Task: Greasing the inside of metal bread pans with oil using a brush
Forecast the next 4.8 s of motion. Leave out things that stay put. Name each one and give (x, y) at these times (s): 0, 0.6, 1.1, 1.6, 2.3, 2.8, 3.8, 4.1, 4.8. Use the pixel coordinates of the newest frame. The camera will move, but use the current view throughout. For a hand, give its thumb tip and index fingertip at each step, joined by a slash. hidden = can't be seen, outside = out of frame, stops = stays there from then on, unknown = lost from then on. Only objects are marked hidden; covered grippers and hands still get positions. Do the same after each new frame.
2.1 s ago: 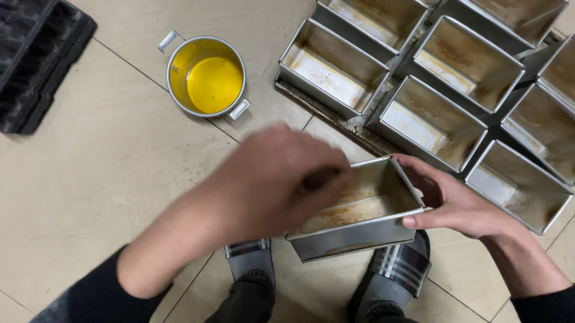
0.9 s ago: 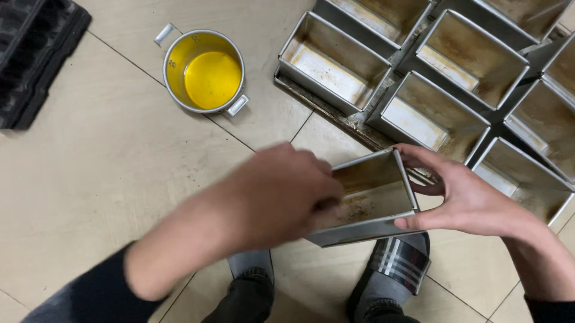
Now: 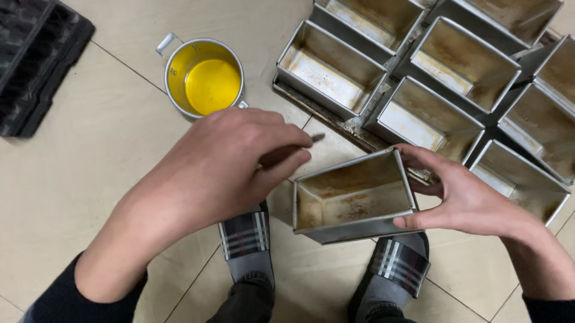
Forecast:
metal bread pan: (354, 196) (363, 195) (360, 201) (444, 177) (418, 230) (401, 272) outside outside outside
wooden-handled pastry brush: (286, 152) (303, 191) (242, 131) (158, 215) outside hidden outside outside outside
left hand: (306, 153)/(293, 165) (322, 203)/(326, 204) (259, 133)/(269, 124) (190, 248)/(207, 193) outside unknown
right hand: (398, 223)/(393, 149) (415, 216)/(403, 147) (413, 225)/(406, 156) (488, 215)/(527, 161) (478, 292)/(528, 169) outside/(493, 201) outside outside outside

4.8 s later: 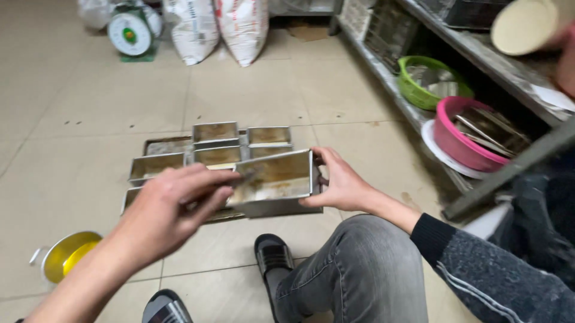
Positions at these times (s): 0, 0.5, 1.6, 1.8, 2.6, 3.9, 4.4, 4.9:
metal bread pan: (274, 183) (212, 237) (207, 263) (208, 258) (219, 261) (225, 252) (211, 143) (219, 135)
wooden-handled pastry brush: (218, 186) (116, 228) (123, 251) (140, 276) (145, 267) (122, 269) (36, 252) (52, 256)
left hand: (230, 197)/(241, 178) (129, 231)/(133, 224) (143, 243)/(151, 241) (161, 267)/(164, 262) (162, 261)/(169, 253) (145, 260)/(151, 261) (48, 248)/(52, 244) (58, 259)/(64, 248)
right hand: (302, 202)/(306, 153) (246, 234)/(232, 187) (226, 257)/(204, 216) (227, 253)/(205, 211) (235, 247)/(210, 211) (250, 237)/(225, 199) (226, 144)/(222, 97) (229, 139)/(231, 104)

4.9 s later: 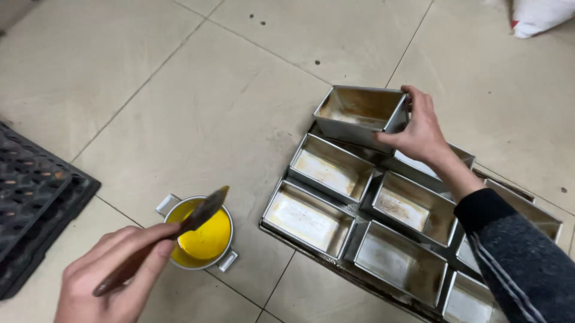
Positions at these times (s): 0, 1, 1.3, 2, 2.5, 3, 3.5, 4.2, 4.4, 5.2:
metal bread pan: (361, 117) (285, 94) stops
metal bread pan: (400, 264) (400, 264) (400, 264) (334, 183) (327, 187) (316, 192) (257, 245) (272, 234) (278, 231) (272, 222)
wooden-handled pastry brush: (166, 239) (202, 214) (209, 201) (181, 215) (136, 209) (126, 211) (126, 209) (137, 205) (141, 201) (150, 197)
left hand: (171, 247)/(179, 230) (201, 220)/(209, 206) (209, 208)/(217, 196) (181, 222)/(188, 210) (138, 208)/(144, 203) (128, 207)/(134, 207) (128, 201)/(133, 203) (140, 198)/(145, 198) (143, 195)/(147, 193) (153, 191)/(155, 191)
right hand: (379, 135)/(404, 88) (385, 180)/(406, 140) (371, 189)/(390, 158) (353, 222)/(369, 168) (351, 220)/(368, 169) (358, 222)/(371, 165) (298, 268)/(317, 205) (298, 264)/(333, 216) (300, 260)/(340, 215) (288, 258)/(319, 209)

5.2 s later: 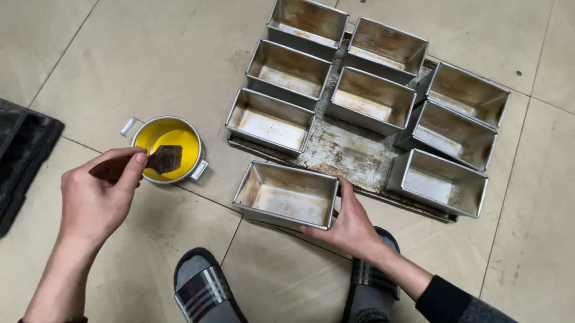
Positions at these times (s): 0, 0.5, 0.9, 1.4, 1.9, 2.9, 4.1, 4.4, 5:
wooden-handled pastry brush: (139, 162) (148, 155) (166, 147) (124, 139) (164, 170) (287, 218) (277, 204) (280, 206) (283, 214)
left hand: (141, 156)/(145, 155) (151, 145)/(151, 141) (170, 140)/(171, 140) (126, 131)/(130, 127) (157, 159)/(171, 158) (300, 213)/(301, 213) (283, 202)/(278, 213) (288, 211)/(281, 222) (295, 207)/(290, 216)
right hand: (301, 229)/(337, 174) (309, 222)/(345, 169) (305, 221)/(341, 170) (305, 221)/(338, 170) (304, 230)/(337, 174) (301, 243)/(332, 187) (306, 246)/(334, 185) (306, 248)/(330, 186) (305, 245)/(338, 185)

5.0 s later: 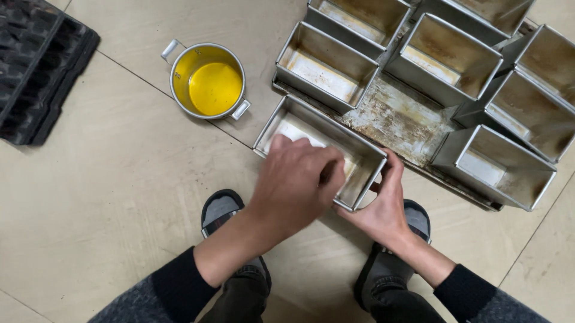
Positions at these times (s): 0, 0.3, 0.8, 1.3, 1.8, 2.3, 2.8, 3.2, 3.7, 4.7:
wooden-handled pastry brush: (328, 171) (334, 173) (321, 152) (322, 168) (292, 139) (308, 165) (291, 140) (288, 144) (323, 166) (335, 178)
left hand: (344, 167)/(335, 176) (350, 171)/(342, 176) (327, 148)/(325, 149) (336, 170)/(325, 179) (300, 152)/(294, 156) (313, 176)/(315, 165) (296, 158)/(292, 154) (296, 155)/(289, 161) (322, 192)/(328, 190) (350, 178)/(347, 176)

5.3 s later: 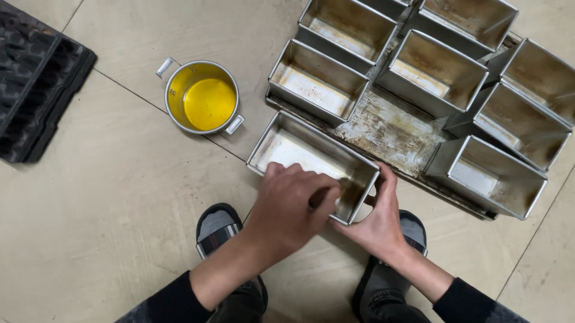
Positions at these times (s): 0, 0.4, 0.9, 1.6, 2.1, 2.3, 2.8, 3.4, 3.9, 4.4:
wooden-handled pastry brush: (327, 193) (330, 204) (292, 172) (317, 190) (276, 172) (314, 211) (299, 183) (312, 182) (316, 193) (285, 178)
left hand: (337, 195)/(335, 193) (339, 211)/(338, 206) (302, 177)/(307, 173) (329, 189)/(329, 189) (286, 169)/(285, 173) (332, 206)/(329, 211) (315, 179)/(314, 179) (322, 176)/(314, 181) (331, 195)/(323, 203) (298, 179)/(292, 183)

